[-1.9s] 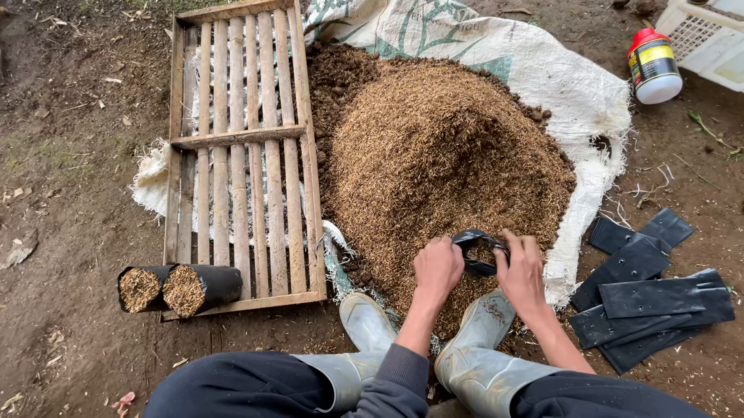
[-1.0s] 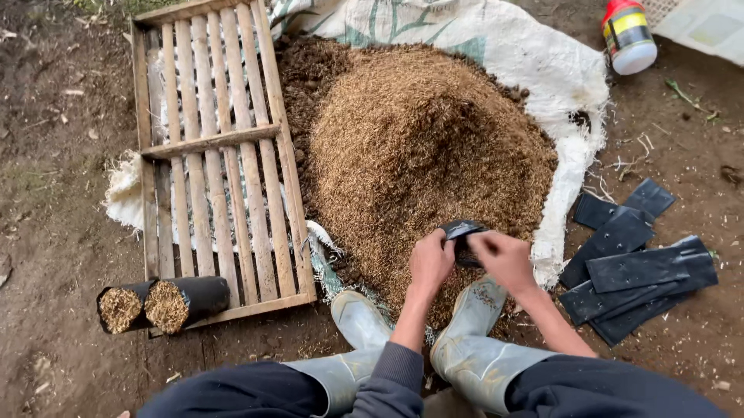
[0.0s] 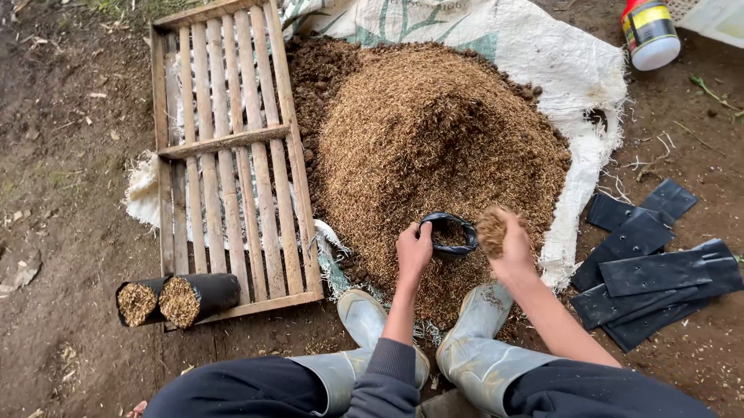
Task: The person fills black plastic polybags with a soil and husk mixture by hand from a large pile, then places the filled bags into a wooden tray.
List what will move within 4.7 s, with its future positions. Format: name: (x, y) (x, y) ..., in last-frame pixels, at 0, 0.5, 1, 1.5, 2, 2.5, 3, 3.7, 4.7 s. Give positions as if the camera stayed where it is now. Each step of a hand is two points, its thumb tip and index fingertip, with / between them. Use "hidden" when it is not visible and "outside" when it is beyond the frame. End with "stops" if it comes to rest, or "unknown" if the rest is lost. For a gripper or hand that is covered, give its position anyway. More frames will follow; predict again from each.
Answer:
left hand: (431, 225)/(433, 237) (431, 229)/(432, 243) (442, 231)/(433, 250) (433, 232)/(432, 247) (438, 238)/(429, 247) (438, 235)/(432, 247) (438, 233)/(436, 243) (448, 234)/(434, 240) (453, 237)/(436, 242)
right hand: (497, 211)/(491, 213) (463, 213)/(457, 205) (466, 237)/(470, 224) (443, 241)/(441, 243) (464, 243)/(451, 240) (451, 274)/(474, 248) (512, 222)/(502, 222) (467, 246)/(472, 234) (451, 249)/(460, 225)

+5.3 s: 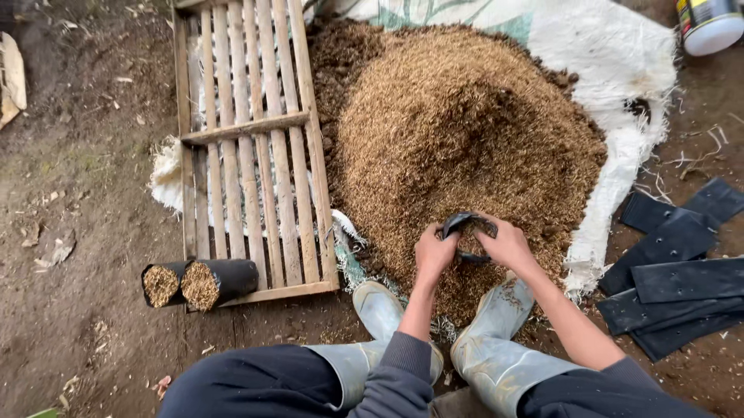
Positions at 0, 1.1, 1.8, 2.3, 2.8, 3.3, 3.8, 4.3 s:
right hand: (474, 233)/(477, 218) (461, 265)/(500, 220) (524, 223)/(516, 227) (501, 227)/(489, 213) (476, 249)/(480, 221) (469, 234)/(480, 225) (479, 199)/(448, 176) (506, 247)/(486, 215)

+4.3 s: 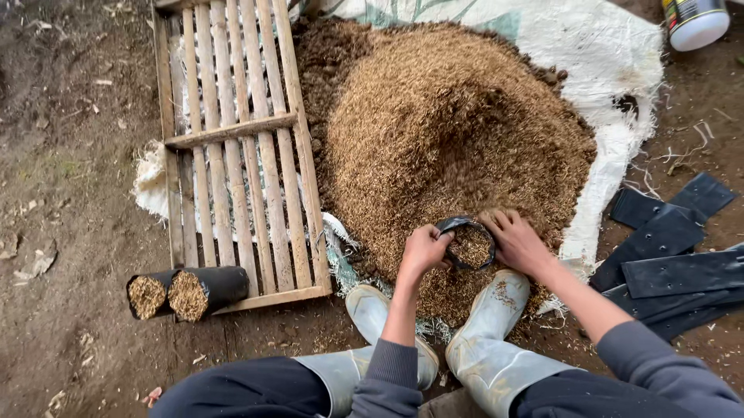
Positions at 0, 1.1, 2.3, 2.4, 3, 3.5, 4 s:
left hand: (452, 235)/(445, 246) (452, 234)/(446, 235) (470, 235)/(447, 225) (461, 234)/(437, 218) (491, 239)/(461, 232) (469, 257)/(450, 237) (464, 258)/(465, 263)
right hand: (499, 248)/(479, 216) (486, 246)/(494, 233) (474, 240)/(497, 224) (476, 240)/(502, 219) (479, 249)/(482, 220) (482, 256)/(485, 222) (462, 252)/(488, 220)

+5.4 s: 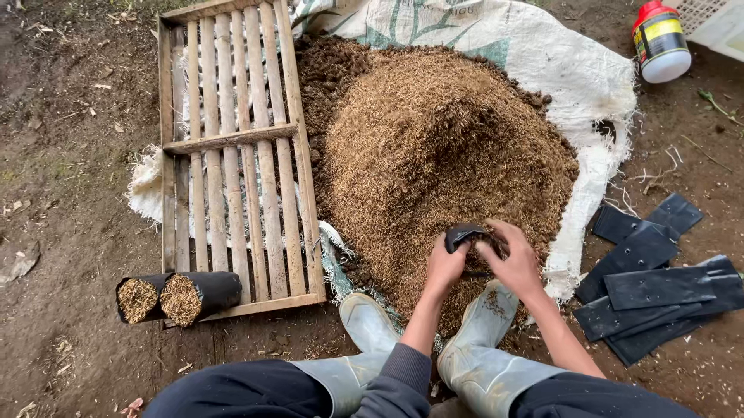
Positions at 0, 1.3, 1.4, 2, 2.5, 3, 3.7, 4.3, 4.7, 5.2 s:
left hand: (477, 242)/(453, 234) (472, 244)/(453, 230) (468, 246)/(458, 233) (465, 244)/(454, 240) (462, 240)/(457, 243) (453, 244)/(453, 243) (470, 245)/(458, 229) (465, 247)/(450, 227) (487, 253)/(446, 226) (475, 258)/(450, 227)
right hand: (477, 242)/(486, 220) (505, 230)/(492, 231) (529, 224)/(514, 225) (490, 270)/(498, 246) (526, 229)/(505, 222) (480, 256)/(486, 226) (469, 241)/(474, 225) (473, 243)/(483, 230) (491, 247)/(500, 246) (489, 255)/(483, 258)

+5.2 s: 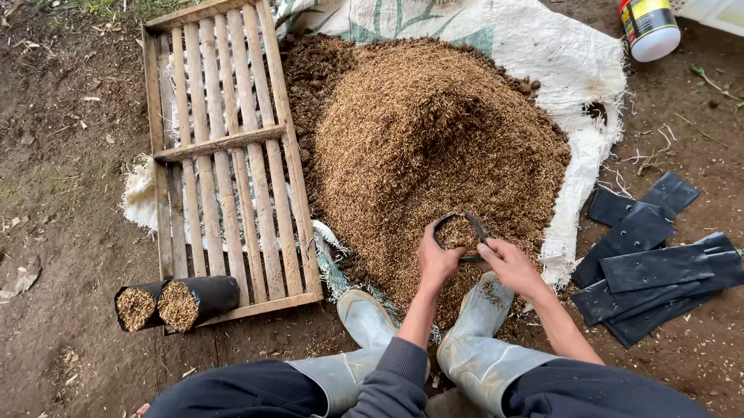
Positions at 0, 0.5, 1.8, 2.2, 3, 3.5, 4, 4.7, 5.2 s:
left hand: (467, 252)/(440, 221) (470, 247)/(446, 222) (446, 242)/(443, 238) (443, 241)/(444, 239) (456, 237)/(446, 223) (455, 251)/(449, 252) (464, 253)/(449, 246) (444, 236)/(442, 237) (447, 233)/(444, 241)
right hand: (479, 248)/(474, 251) (468, 237)/(483, 214) (473, 236)/(474, 224) (483, 231)/(477, 226) (458, 241)/(464, 220) (460, 233)/(458, 217) (462, 248)/(477, 224) (458, 251)/(478, 229) (486, 179)/(504, 159)

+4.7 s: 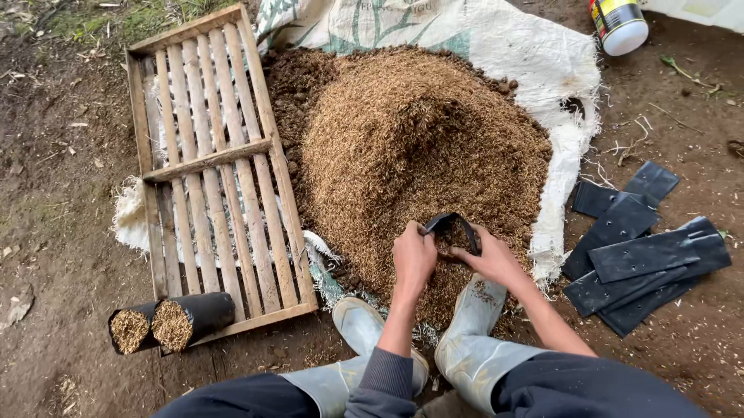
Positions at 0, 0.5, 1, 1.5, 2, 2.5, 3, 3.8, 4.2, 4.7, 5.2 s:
left hand: (432, 239)/(430, 241) (435, 237)/(433, 244) (444, 228)/(441, 242) (449, 227)/(448, 240) (446, 229)/(441, 233) (437, 230)/(434, 232) (449, 231)/(445, 232) (442, 249)/(442, 256) (437, 242)/(441, 250) (442, 246)/(436, 251) (454, 247)/(438, 229)
right hand: (447, 254)/(466, 231) (472, 181)/(488, 161) (496, 210)/(497, 208) (481, 223)/(475, 211) (480, 255)/(484, 237) (480, 234)/(485, 232) (461, 254)/(461, 241) (467, 254)/(466, 252) (461, 249)/(459, 249) (460, 244)/(483, 219) (445, 250)/(456, 235)

